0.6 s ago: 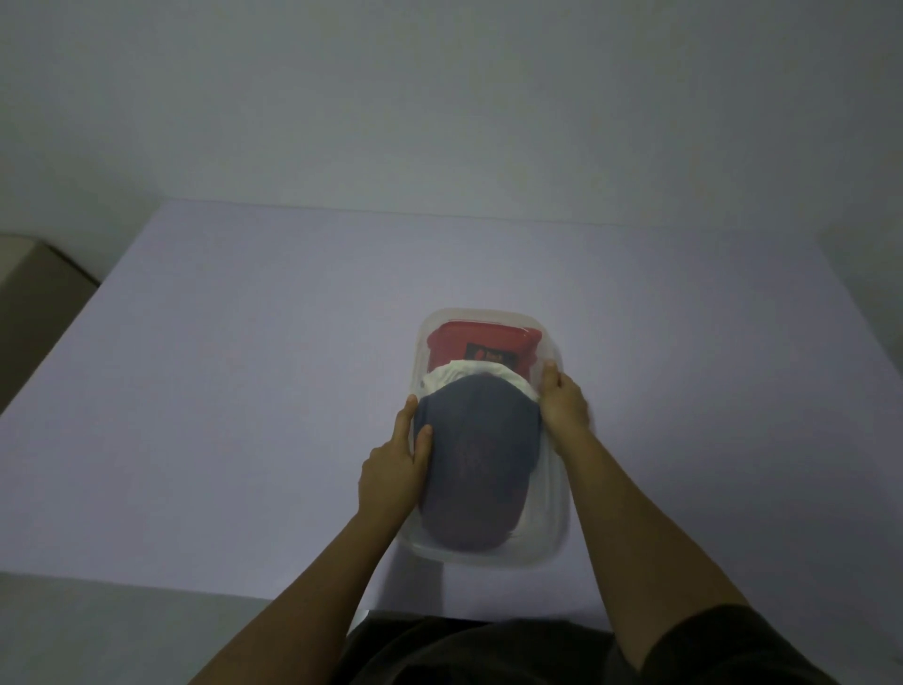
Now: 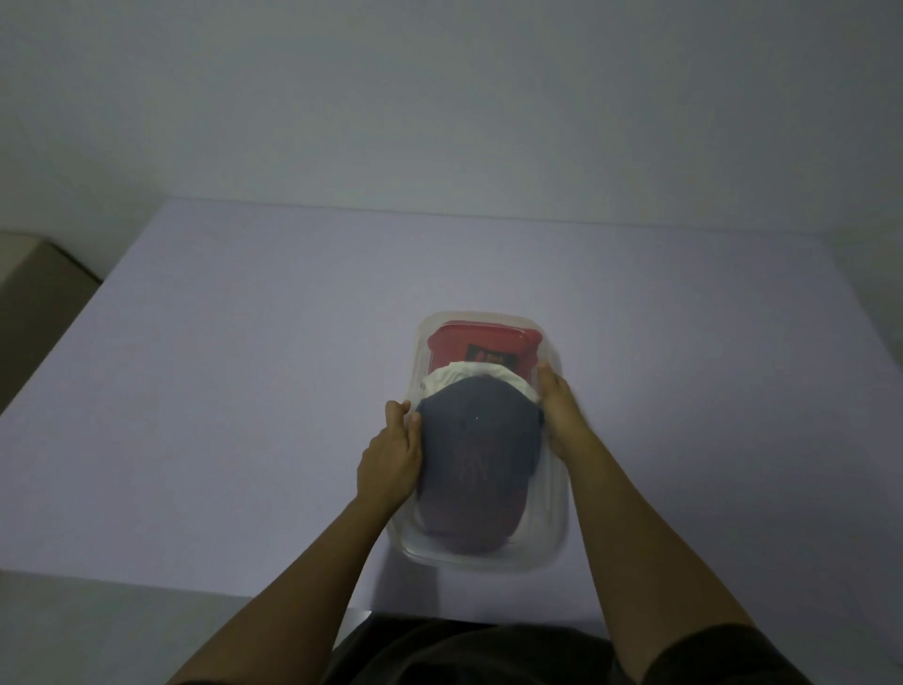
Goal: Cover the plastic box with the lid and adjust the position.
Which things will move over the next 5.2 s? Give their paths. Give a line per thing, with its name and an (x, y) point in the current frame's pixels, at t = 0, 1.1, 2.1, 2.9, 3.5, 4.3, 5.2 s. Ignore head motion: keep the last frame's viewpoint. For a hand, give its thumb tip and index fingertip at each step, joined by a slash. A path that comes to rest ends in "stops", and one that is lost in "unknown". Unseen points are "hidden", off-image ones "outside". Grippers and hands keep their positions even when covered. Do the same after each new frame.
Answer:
clear lidded plastic box of folded clothes: (480, 439) (479, 426) (479, 420) (481, 420) (481, 422) (504, 287) (501, 263)
left hand: (421, 411)/(408, 403) (425, 331)/(414, 336) (416, 342)/(398, 347) (418, 430)/(410, 441) (417, 459)/(415, 443) (454, 296)/(450, 303) (456, 274)/(443, 284)
right hand: (541, 357)/(531, 367) (537, 326)/(543, 338) (517, 381)/(558, 375) (515, 444)/(537, 445) (525, 444)/(541, 443) (545, 297)/(548, 312) (532, 268)/(545, 282)

